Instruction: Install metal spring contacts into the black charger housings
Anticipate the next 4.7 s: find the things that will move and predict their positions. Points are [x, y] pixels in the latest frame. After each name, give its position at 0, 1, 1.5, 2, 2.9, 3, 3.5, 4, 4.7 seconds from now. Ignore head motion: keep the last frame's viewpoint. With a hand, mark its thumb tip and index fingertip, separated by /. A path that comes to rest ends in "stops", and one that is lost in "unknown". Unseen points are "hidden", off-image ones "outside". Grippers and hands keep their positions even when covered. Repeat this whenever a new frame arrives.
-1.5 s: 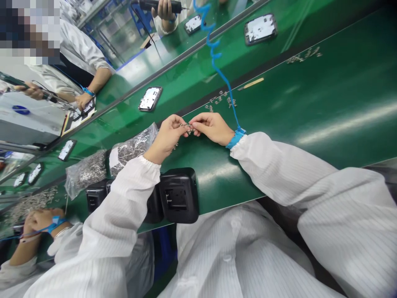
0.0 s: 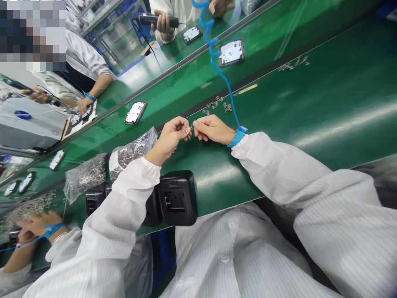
left hand: [197, 130]/[188, 129] [195, 120]/[187, 124] [190, 128]/[184, 131] [190, 125]/[184, 129] [191, 128]/[185, 133] [191, 128]/[184, 132] [195, 124]/[189, 129] [194, 128]/[189, 132] [191, 134]/[188, 141]
right hand: [191, 125]/[196, 134] [185, 116]/[191, 129] [191, 131]/[190, 135] [186, 133]/[189, 125] [192, 130]/[195, 134] [190, 134]/[192, 136] [190, 126]/[191, 124] [191, 130]/[189, 133] [191, 132]/[185, 126]

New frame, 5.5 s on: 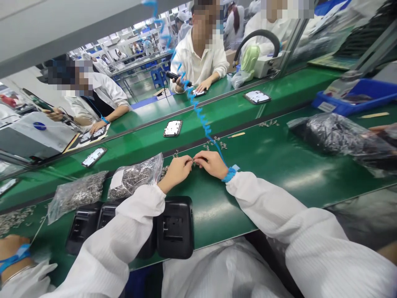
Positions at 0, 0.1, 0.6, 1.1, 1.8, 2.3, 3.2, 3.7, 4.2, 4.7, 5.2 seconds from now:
left hand: [193, 163]/[193, 167] [193, 162]/[192, 166] [193, 158]/[190, 163] [193, 160]/[192, 162] [195, 162]/[191, 165] [195, 160]/[190, 164] [194, 159]/[188, 164] [193, 160]/[187, 164] [199, 163]/[196, 152] [193, 158]/[191, 158] [186, 155]/[187, 156]
right hand: [194, 159]/[194, 161] [196, 158]/[194, 161] [196, 160]/[194, 151] [196, 159]/[197, 159] [195, 162]/[198, 155] [195, 159]/[194, 154] [195, 161]/[196, 156] [196, 157]/[199, 153] [197, 154]/[199, 154] [196, 157]/[197, 156] [195, 158]/[200, 151]

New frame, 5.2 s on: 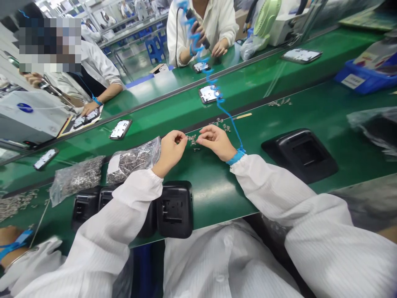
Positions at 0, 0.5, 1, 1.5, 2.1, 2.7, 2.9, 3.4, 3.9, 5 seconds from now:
left hand: [185, 139]/[185, 141] [190, 143]/[191, 145] [193, 143]/[193, 145] [190, 143]/[191, 147] [192, 144]/[193, 140] [188, 143]/[188, 142] [188, 144]/[189, 144] [189, 145]/[191, 147] [193, 147]/[196, 149] [199, 142]/[191, 149]
right hand: [195, 143]/[200, 135] [193, 144]/[202, 137] [197, 139]/[206, 132] [196, 143]/[199, 137] [197, 140]/[200, 136] [199, 140]/[204, 135] [200, 143]/[205, 138] [198, 143]/[202, 138] [198, 145]/[195, 141] [196, 147]/[198, 146]

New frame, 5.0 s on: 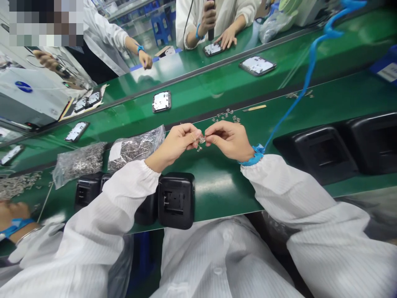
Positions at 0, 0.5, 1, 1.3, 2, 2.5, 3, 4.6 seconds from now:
tangled metal spring contacts: [202, 140] [203, 139] [203, 138] [202, 136] [201, 135] [201, 138] [197, 143] [253, 168]
black charger housing: [319, 154] [319, 154] [319, 154] [319, 154] [319, 154] [319, 154] [319, 154] [260, 172]
left hand: [208, 132]/[197, 140] [203, 133]/[190, 143] [193, 146]/[197, 139] [201, 137]/[201, 136] [200, 137]/[198, 132] [198, 134]/[196, 130] [184, 140]/[184, 138] [203, 218]/[184, 212]
right hand: [204, 137]/[206, 136] [207, 135]/[209, 132] [203, 137]/[205, 132] [203, 133]/[206, 130] [202, 135]/[205, 133] [202, 139]/[203, 138] [200, 140]/[202, 137] [259, 169]/[258, 165]

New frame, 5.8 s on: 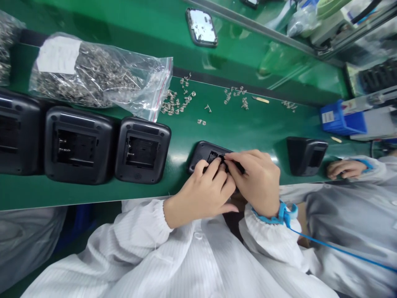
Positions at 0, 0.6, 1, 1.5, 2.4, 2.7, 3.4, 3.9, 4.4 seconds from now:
black charger housing: [214, 163] [216, 169] [209, 175] [199, 162] [260, 156] [249, 161] [243, 163] [242, 162] [242, 166]
single metal spring contact: [208, 108] [208, 108] [204, 108] [229, 106] [260, 145] [262, 149] [247, 153] [249, 154] hidden
left hand: [236, 207]/[229, 176] [231, 205]/[224, 172] [214, 213]/[215, 178] [225, 191]/[200, 157] [260, 203]/[260, 176] [265, 201]/[253, 169] [269, 199]/[252, 174] [270, 194]/[253, 171] [264, 196]/[252, 174]
right hand: [231, 159]/[224, 157] [237, 147]/[233, 145] [205, 109]/[205, 106] [228, 105]/[223, 105] [269, 148]/[264, 150] [270, 151]/[262, 152] [253, 154]/[246, 156] [257, 157]/[248, 156] [253, 157]/[257, 159]

